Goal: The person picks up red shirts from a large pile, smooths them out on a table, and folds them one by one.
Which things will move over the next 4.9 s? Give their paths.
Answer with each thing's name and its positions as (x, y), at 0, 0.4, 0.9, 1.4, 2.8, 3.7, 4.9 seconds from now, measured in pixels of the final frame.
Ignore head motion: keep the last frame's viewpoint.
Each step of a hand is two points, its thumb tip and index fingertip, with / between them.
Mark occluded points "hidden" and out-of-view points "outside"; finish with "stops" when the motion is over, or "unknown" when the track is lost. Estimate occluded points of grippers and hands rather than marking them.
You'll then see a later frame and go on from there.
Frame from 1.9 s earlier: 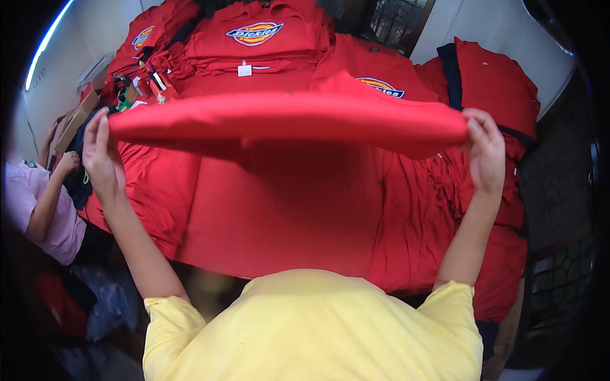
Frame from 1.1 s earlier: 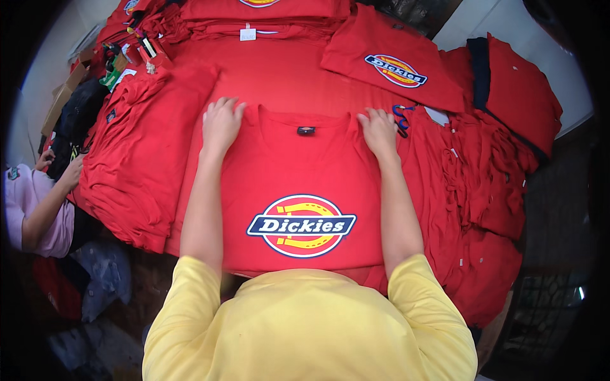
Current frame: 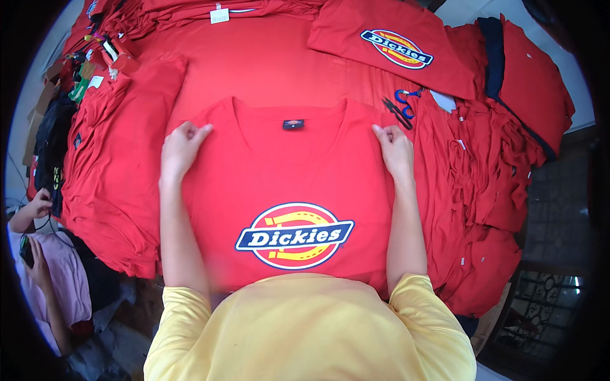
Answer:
red sleeveless Dickies shirt: (291, 200) (293, 199) (292, 195) (295, 195) (291, 200) (296, 207) (290, 214)
left hand: (203, 128)/(192, 138) (203, 120)/(218, 123) (191, 104)/(216, 97) (189, 102)/(214, 95) (302, 253)/(312, 218) (213, 252)/(220, 237) (203, 263)/(202, 252)
right hand: (379, 127)/(385, 135) (388, 122)/(371, 123) (399, 107)/(367, 105) (389, 101)/(356, 102) (329, 256)/(307, 218) (410, 230)/(396, 222) (388, 250)/(392, 240)

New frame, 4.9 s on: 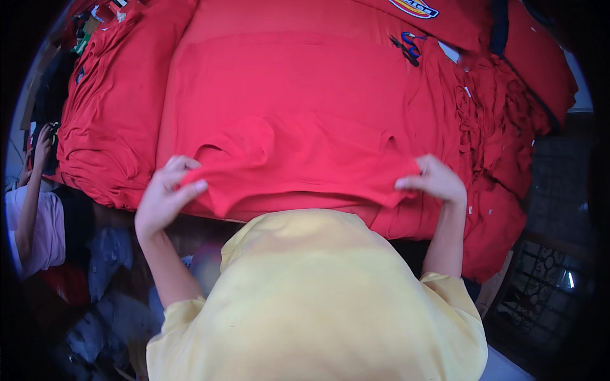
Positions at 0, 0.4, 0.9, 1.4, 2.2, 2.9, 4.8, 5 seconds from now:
red sleeveless Dickies shirt: (295, 133) (294, 123) (262, 125) (292, 127) (307, 129) (322, 147) (279, 77) (278, 77)
left hand: (199, 180)/(198, 170) (198, 115)/(188, 102) (191, 187)/(179, 175) (250, 228)/(255, 212) (249, 229)/(253, 211) (136, 203)/(138, 201) (165, 134)/(171, 143) (164, 134)/(170, 143)
right hand: (400, 176)/(402, 168) (402, 72)/(399, 64) (231, 48)/(215, 41) (412, 114)/(406, 104) (414, 177)/(420, 177) (446, 213)/(443, 205) (409, 126)/(411, 131) (409, 125)/(411, 130)

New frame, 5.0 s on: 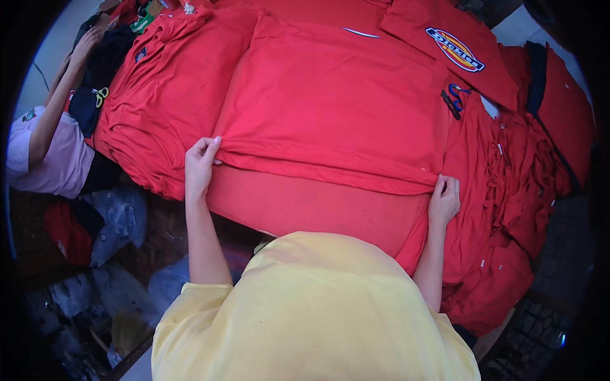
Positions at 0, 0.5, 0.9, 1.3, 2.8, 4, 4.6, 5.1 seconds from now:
red sleeveless Dickies shirt: (334, 110) (343, 110) (343, 111) (341, 107) (348, 147) (455, 230) (339, 144) (335, 133)
left hand: (217, 137)/(220, 146) (216, 146)/(216, 148) (221, 150)/(219, 146) (221, 139)/(219, 138) (352, 179)/(350, 171) (140, 17)/outside (181, 176)/(189, 170) (294, 134)/(305, 115)
right hand: (442, 176)/(443, 181) (446, 176)/(445, 177) (457, 154)/(456, 153) (448, 184)/(450, 187) (365, 185)/(364, 180) unknown

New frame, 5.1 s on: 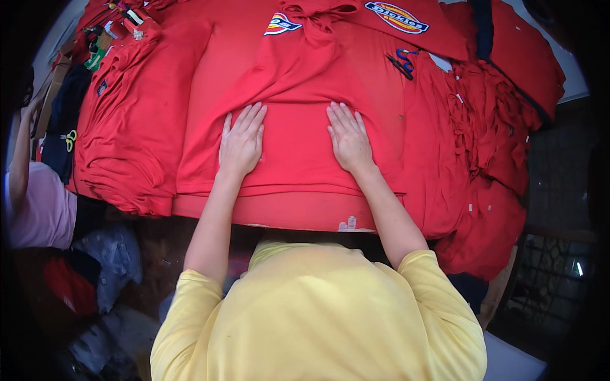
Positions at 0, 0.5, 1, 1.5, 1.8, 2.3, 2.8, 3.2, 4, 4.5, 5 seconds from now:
red sleeveless Dickies shirt: (295, 119) (287, 140) (289, 139) (287, 118) (294, 109) (294, 95) (292, 99) (282, 98) (222, 48) (293, 121) (284, 130)
left hand: (257, 128)/(263, 109) (253, 163)/(256, 148) (214, 224)/(211, 228) (246, 61)/(235, 48) (284, 54)/(287, 43) (275, 56)/(275, 45) (279, 57)/(279, 42) (220, 102)/(206, 88) (300, 222)/(276, 183) (229, 140)/(234, 129) (251, 177)/(248, 149)
right hand: (330, 129)/(330, 109) (333, 148)/(331, 127) (331, 148)/(328, 135) (331, 80)/(326, 71) (316, 54)/(309, 43) (314, 48)/(312, 38) (313, 44)/(315, 47) (380, 13)/(364, 18) outside (307, 167)/(306, 146) (317, 189)/(316, 157)

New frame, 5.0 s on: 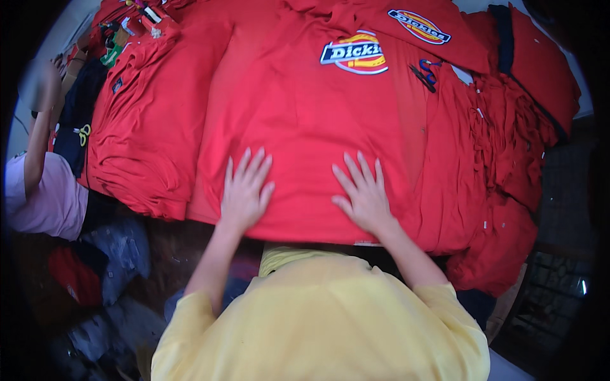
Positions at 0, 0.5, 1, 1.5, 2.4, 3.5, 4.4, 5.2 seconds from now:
red sleeveless Dickies shirt: (305, 138) (312, 150) (309, 129) (295, 115) (303, 120) (297, 106) (236, 192) (293, 170)
left hand: (269, 185)/(268, 157) (284, 124)/(285, 105) (285, 90)/(275, 81) (277, 74)/(278, 67) (298, 80)/(295, 84) (208, 114)/(197, 108) (74, 228)/(65, 215) (167, 139)/(168, 138)
right hand: (335, 201)/(337, 168) (316, 119)/(305, 100) (314, 76)/(319, 62) (309, 65)/(309, 58) (307, 72)/(304, 75) (401, 76)/(400, 72) (491, 102)/(480, 90) (388, 100)/(396, 115)

